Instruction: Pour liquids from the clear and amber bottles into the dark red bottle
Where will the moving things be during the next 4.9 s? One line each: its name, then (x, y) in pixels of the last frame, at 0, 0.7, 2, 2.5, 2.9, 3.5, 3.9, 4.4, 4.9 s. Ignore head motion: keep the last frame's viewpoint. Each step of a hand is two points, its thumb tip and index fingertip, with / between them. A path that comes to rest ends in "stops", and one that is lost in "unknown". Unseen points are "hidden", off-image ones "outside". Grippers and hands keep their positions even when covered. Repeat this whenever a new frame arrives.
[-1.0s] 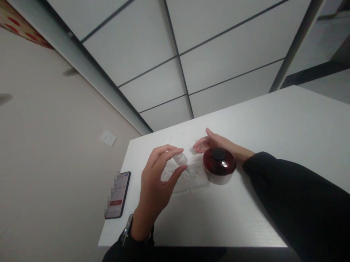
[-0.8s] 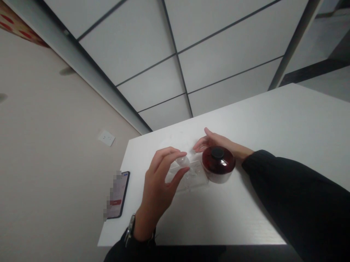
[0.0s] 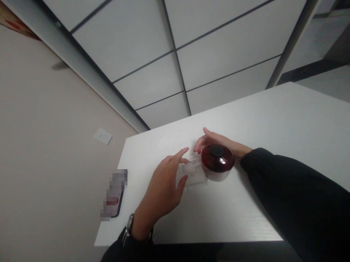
clear bottle stopper: (189, 167) (191, 168) (191, 169) (192, 169) (193, 171) (194, 171) (197, 169) (193, 168) (193, 169)
left hand: (186, 175)/(190, 150) (194, 178)/(192, 146) (193, 173)/(192, 148) (192, 173)/(192, 150) (187, 186)/(185, 147) (200, 177)/(192, 163) (194, 174)/(197, 171) (194, 173)/(189, 168) (193, 173)/(190, 168)
right hand: (200, 127)/(197, 151) (203, 133)/(197, 163) (201, 135)/(196, 163) (200, 137)/(196, 163) (200, 136)/(196, 163) (199, 136)/(197, 163) (197, 135)/(198, 163) (199, 135)/(197, 164) (200, 138)/(197, 164)

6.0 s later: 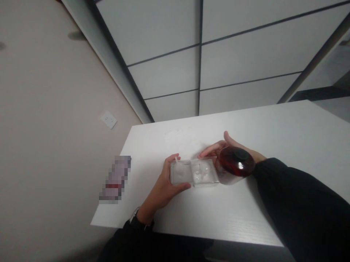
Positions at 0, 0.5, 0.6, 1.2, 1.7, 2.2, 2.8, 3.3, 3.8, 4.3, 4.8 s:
clear bottle stopper: (180, 172) (180, 172) (180, 172) (180, 172) (180, 172) (180, 172) (178, 168) (174, 167) (171, 135) (173, 136) (174, 136)
left hand: (191, 185)/(179, 158) (188, 189)/(185, 166) (188, 187)/(185, 169) (187, 185)/(182, 170) (187, 184)/(179, 167) (188, 187)/(182, 168) (181, 174)/(176, 156) (175, 171)/(172, 161) (173, 136)/(171, 130) (190, 153)/(189, 138) (204, 187)/(206, 166)
right hand: (222, 130)/(201, 159) (225, 127)/(206, 156) (225, 125)/(205, 155) (226, 124)/(203, 153) (226, 124)/(205, 153) (225, 124)/(204, 153) (225, 126)/(204, 152) (222, 126)/(203, 151) (222, 127)/(203, 149) (222, 128)/(204, 151) (221, 135)/(208, 163)

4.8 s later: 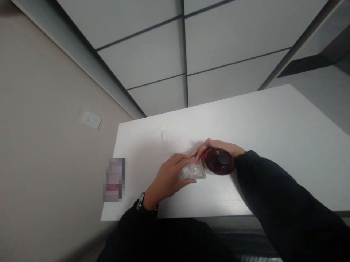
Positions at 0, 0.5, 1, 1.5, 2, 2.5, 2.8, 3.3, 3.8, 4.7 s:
dark red round bottle: (219, 162) (219, 162) (219, 162) (219, 162) (219, 162) (219, 162) (219, 162) (219, 162) (225, 167) (224, 164)
clear bottle stopper: (193, 169) (193, 169) (193, 169) (191, 166) (185, 164) (180, 152) (173, 133) stops
small black bottle cap: (223, 159) (223, 159) (223, 159) (223, 159) (223, 159) (223, 159) (223, 159) (223, 159) (228, 163) (208, 124)
left hand: (194, 182)/(195, 165) (193, 181)/(192, 167) (194, 180)/(185, 146) (194, 178)/(192, 149) (191, 170)/(186, 156) (183, 156)/(176, 145) (175, 132)/(174, 127) (205, 150)/(213, 134) (236, 174)/(239, 160) (213, 131)/(214, 126)
right hand: (207, 139)/(197, 163) (206, 141)/(197, 163) (205, 139)/(198, 162) (205, 139)/(199, 162) (205, 140)/(199, 162) (206, 140)/(198, 162) (210, 131)/(195, 154) (236, 145)/(204, 150) (234, 161)/(205, 155) (243, 158)/(209, 157)

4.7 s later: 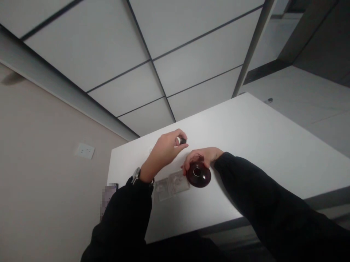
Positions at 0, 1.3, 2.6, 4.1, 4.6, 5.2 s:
clear square glass bottle: (164, 189) (165, 190) (151, 234) (149, 240) (148, 241) (147, 242)
dark red round bottle: (198, 174) (214, 190) (181, 225) stops
small black bottle cap: (182, 141) (183, 151) stops
left hand: (186, 146)/(186, 142) (170, 201)/(158, 183) (154, 250)/(144, 217) (150, 253)/(147, 216) (150, 252)/(147, 224) (149, 256)/(146, 224)
right hand: (210, 167)/(187, 170) (224, 187)/(206, 178) (189, 226)/(172, 205) (188, 231)/(171, 208) stops

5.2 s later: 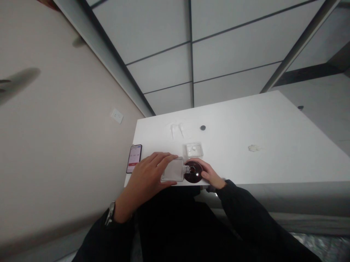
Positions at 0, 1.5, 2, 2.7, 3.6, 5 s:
clear square glass bottle: (173, 170) (174, 170) (175, 170) (177, 170) (179, 169) (184, 170)
left hand: (173, 179)/(176, 158) (172, 180)/(178, 158) (173, 181)/(180, 157) (175, 181)/(183, 158) (176, 182)/(186, 157) (179, 183)/(189, 159)

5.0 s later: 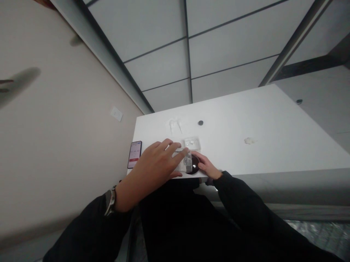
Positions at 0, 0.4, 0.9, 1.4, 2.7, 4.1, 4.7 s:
clear square glass bottle: (181, 161) (183, 161) (185, 159) (187, 159) (167, 168) (164, 160) (170, 158)
dark red round bottle: (194, 164) (195, 165) (194, 166) (194, 166) (191, 157) (194, 158) (192, 162)
left hand: (177, 173)/(185, 150) (177, 173)/(186, 153) (178, 173)/(186, 154) (181, 171)/(188, 155) (175, 179)/(163, 158) (170, 169)/(155, 147) (175, 165)/(162, 150)
right hand: (198, 164)/(184, 155) (198, 164)/(185, 154) (198, 163)/(185, 153) (197, 163)/(184, 152) (188, 171)/(192, 150) (191, 174)/(187, 152) (194, 180)/(182, 154)

